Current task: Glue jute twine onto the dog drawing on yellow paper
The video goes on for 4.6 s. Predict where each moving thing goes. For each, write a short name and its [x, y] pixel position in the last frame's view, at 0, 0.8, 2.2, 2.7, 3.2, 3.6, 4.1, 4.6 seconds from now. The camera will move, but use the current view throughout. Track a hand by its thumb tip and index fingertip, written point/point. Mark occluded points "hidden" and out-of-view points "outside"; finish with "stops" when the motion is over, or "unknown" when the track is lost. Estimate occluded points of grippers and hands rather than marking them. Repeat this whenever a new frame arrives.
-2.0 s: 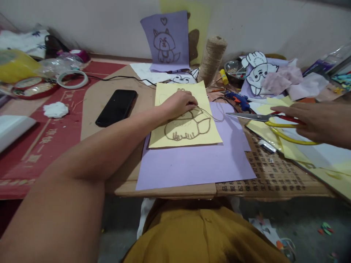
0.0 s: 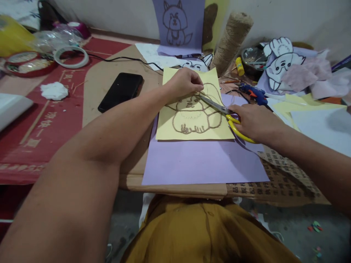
scissors with yellow and red handles: [227, 113] [226, 113] [293, 121] hidden hidden hidden [290, 110] [290, 110]
blue hot glue gun: [254, 92] [254, 92] [254, 92] [254, 92] [255, 90] [274, 66] [231, 69] [225, 80]
strand of jute twine: [212, 85] [211, 86] [231, 95] [248, 125] [250, 128] [248, 125] [239, 119] [233, 124]
left hand: [200, 89]/[201, 90] [200, 90]/[200, 90] [217, 92]/[215, 93] [234, 141]/[233, 133] [235, 163]/[225, 157] [238, 168]/[229, 166] [234, 164]/[227, 166] [235, 160]/[225, 167]
right hand: [233, 122]/[229, 113] [233, 120]/[229, 115] [284, 126]/[285, 110] unknown

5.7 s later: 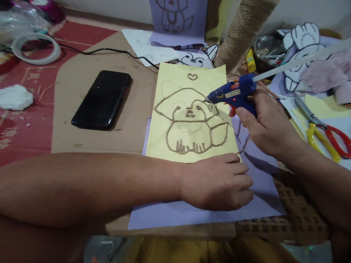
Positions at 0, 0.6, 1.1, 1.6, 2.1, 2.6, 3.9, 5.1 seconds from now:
left hand: [251, 191]/[235, 195] [247, 189]/[235, 194] [247, 189]/[235, 194] [246, 188]/[234, 194] [246, 189]/[234, 194] [246, 189]/[235, 194] [243, 190]/[236, 193] [242, 191]/[236, 192]

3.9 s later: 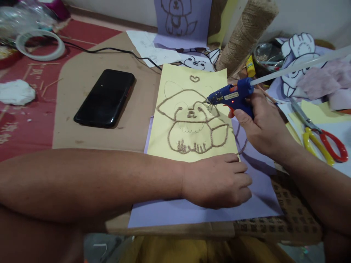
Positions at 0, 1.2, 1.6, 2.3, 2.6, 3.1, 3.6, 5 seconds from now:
blue hot glue gun: [234, 94] [236, 92] [237, 92] [242, 88] [268, 70] [302, 77] [274, 90] [288, 77]
strand of jute twine: [245, 144] [246, 143] [246, 142] [248, 138] [250, 136] [262, 135] [267, 143] [215, 104]
left hand: [242, 190]/[235, 193] [241, 191]/[235, 192] [240, 191]/[235, 192] [240, 192]/[236, 192] [240, 193]/[233, 191] [243, 195]/[233, 187] [234, 145]/[239, 149] [201, 67]/[204, 64]
right hand: [233, 110]/[230, 100] [237, 110]/[236, 102] [237, 112]/[234, 100] [243, 108]/[243, 105] [265, 81]/[264, 86] [276, 86]/[288, 83] [263, 96]/[274, 94] [274, 94]/[274, 90]

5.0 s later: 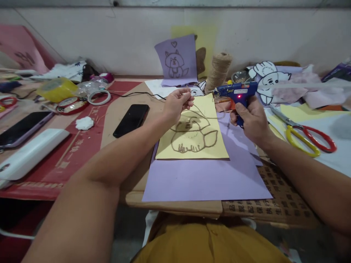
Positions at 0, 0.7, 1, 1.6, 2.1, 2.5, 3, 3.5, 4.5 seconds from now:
left hand: [190, 93]/[191, 92] [199, 102]/[200, 104] stops
right hand: [233, 102]/[236, 100] [228, 107]/[231, 105] [227, 107]/[232, 105] [228, 106]/[233, 104] [228, 106]/[233, 105] [229, 106]/[233, 103] stops

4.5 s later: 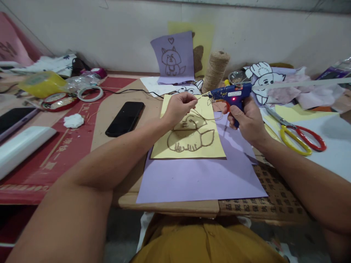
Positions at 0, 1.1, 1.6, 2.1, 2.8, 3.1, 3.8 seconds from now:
blue hot glue gun: [233, 93] [242, 91] [241, 108] [237, 107] [227, 105] stops
strand of jute twine: [203, 117] [205, 118] [206, 118] [207, 118] [220, 112] [222, 113] [225, 114]
left hand: [195, 103]/[197, 103] [197, 102]/[198, 105] [199, 101]/[200, 104] [203, 101]/[203, 104] [219, 116]/[216, 120] [222, 117]/[218, 122] [223, 121]/[221, 123]
right hand: [225, 105]/[230, 102] [238, 99]/[240, 100] [244, 107]/[244, 105] unknown

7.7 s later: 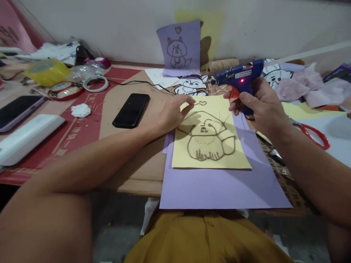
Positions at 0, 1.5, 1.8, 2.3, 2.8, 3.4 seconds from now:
blue hot glue gun: [240, 76] [223, 112] stops
strand of jute twine: [194, 97] [194, 112] stops
left hand: [190, 107]/[193, 109] [190, 114]/[191, 115] stops
right hand: [234, 94]/[243, 84] [225, 121]/[228, 118] stops

